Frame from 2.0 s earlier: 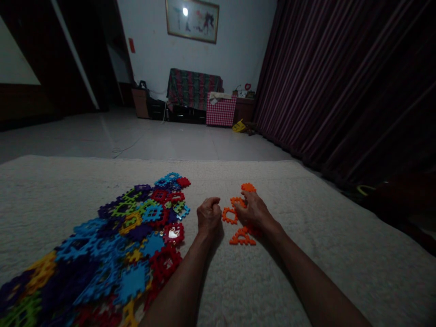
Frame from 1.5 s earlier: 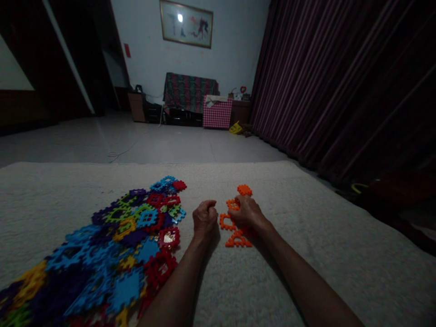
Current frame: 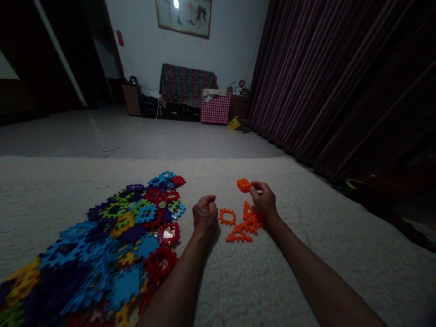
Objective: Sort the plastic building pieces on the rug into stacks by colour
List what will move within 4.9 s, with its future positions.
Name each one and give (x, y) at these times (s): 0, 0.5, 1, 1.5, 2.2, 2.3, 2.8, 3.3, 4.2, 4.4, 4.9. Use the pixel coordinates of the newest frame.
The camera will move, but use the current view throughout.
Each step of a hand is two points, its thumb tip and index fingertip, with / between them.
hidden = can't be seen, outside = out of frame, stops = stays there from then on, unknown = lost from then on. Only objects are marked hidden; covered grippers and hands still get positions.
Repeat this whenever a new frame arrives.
orange square frame piece: (228, 217) (226, 214) (232, 204) (245, 184) stops
right hand: (251, 189)/(249, 185) (230, 221)/(226, 215) (232, 210)/(230, 199) (244, 186)/(247, 181) (257, 201)/(254, 201) (257, 206)/(255, 205) (254, 209)/(250, 208) (242, 215)/(240, 206) (245, 210)/(240, 203) (246, 210)/(238, 199) (239, 213)/(241, 205)

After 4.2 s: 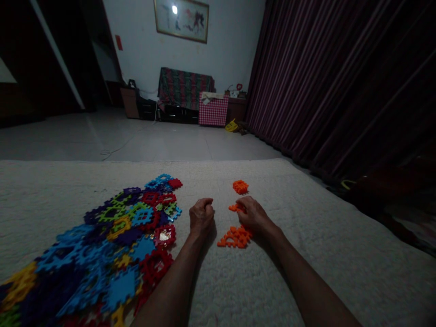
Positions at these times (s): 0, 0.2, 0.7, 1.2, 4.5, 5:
small orange triangle piece: (235, 208) (238, 210) (237, 209) (244, 191) stops
small orange triangle piece: (246, 230) (246, 230) (246, 230) (246, 230) hidden (244, 212)
right hand: (241, 211)/(235, 204) (241, 212)/(234, 200) (234, 214)/(237, 207) (240, 194)/(246, 183) unknown

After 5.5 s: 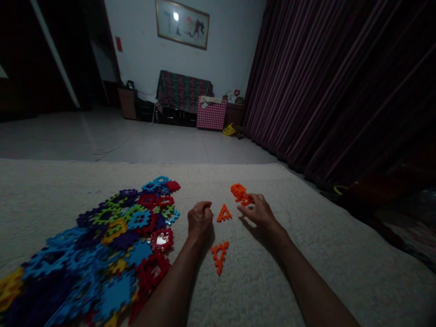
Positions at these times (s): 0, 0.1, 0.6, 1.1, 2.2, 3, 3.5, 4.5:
right hand: (240, 205)/(245, 196) (239, 203)/(246, 193) (238, 201)/(246, 192) (240, 199)/(244, 192) (226, 214)/(225, 200) (217, 214)/(221, 211) (224, 220)/(219, 215) (225, 223)/(225, 218)

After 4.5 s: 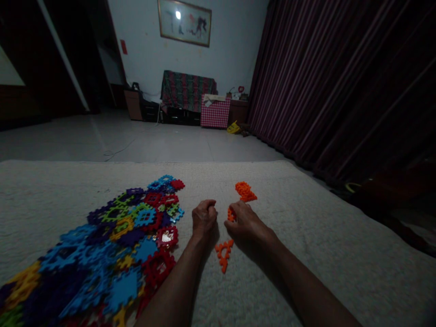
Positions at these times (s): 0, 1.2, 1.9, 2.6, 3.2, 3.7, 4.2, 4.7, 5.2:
small orange triangle piece: (231, 215) (249, 196) (251, 198) (251, 198) (251, 198) hidden hidden hidden hidden
long orange triangle piece: (224, 253) (224, 253) (224, 253) (225, 259) (255, 214) (248, 198) stops
right hand: (229, 222)/(229, 216) (244, 200)/(250, 189) (241, 210)/(237, 203) (223, 272)/(218, 254) (248, 218)/(253, 205) (244, 203)/(250, 191) (244, 205)/(248, 192) (238, 229)/(234, 220) (226, 243)/(222, 232)

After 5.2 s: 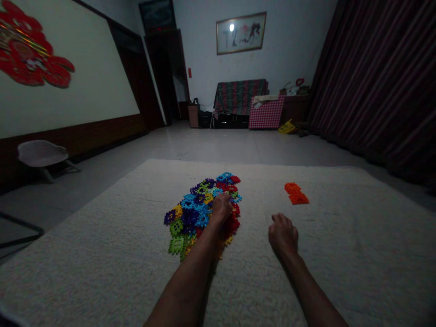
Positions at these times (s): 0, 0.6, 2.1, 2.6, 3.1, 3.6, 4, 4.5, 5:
right hand: (274, 224)/(272, 217) (267, 223)/(263, 217) (271, 219)/(265, 214) (270, 219)/(264, 214) (270, 219)/(264, 215) (249, 230)/(241, 227) stops

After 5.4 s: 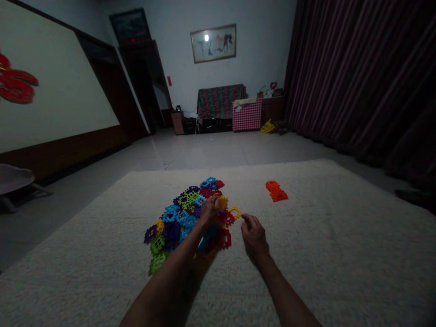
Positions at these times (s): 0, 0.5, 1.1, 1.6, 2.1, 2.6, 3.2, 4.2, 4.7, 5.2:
yellow square frame piece: (234, 213) (235, 215) (231, 213) (239, 215) (251, 216) (251, 216) (251, 216) hidden hidden hidden
solid yellow square piece: (223, 203) (234, 209) (230, 210) (238, 213) (249, 213) stops
yellow toothed piece: hidden hidden hidden hidden hidden hidden (220, 207) (252, 211) stops
left hand: (217, 200)/(221, 200) (231, 217)/(230, 209) (228, 220)/(228, 205) (230, 219)/(230, 212) (207, 210)/(210, 213) unknown
right hand: (245, 223)/(240, 216) (243, 226)/(238, 213) (236, 219)/(229, 208) (243, 217)/(241, 208) (257, 228)/(253, 215) (257, 229)/(252, 220) (260, 226)/(257, 215) (252, 228)/(249, 216) (230, 226)/(222, 220) (219, 223)/(212, 221)

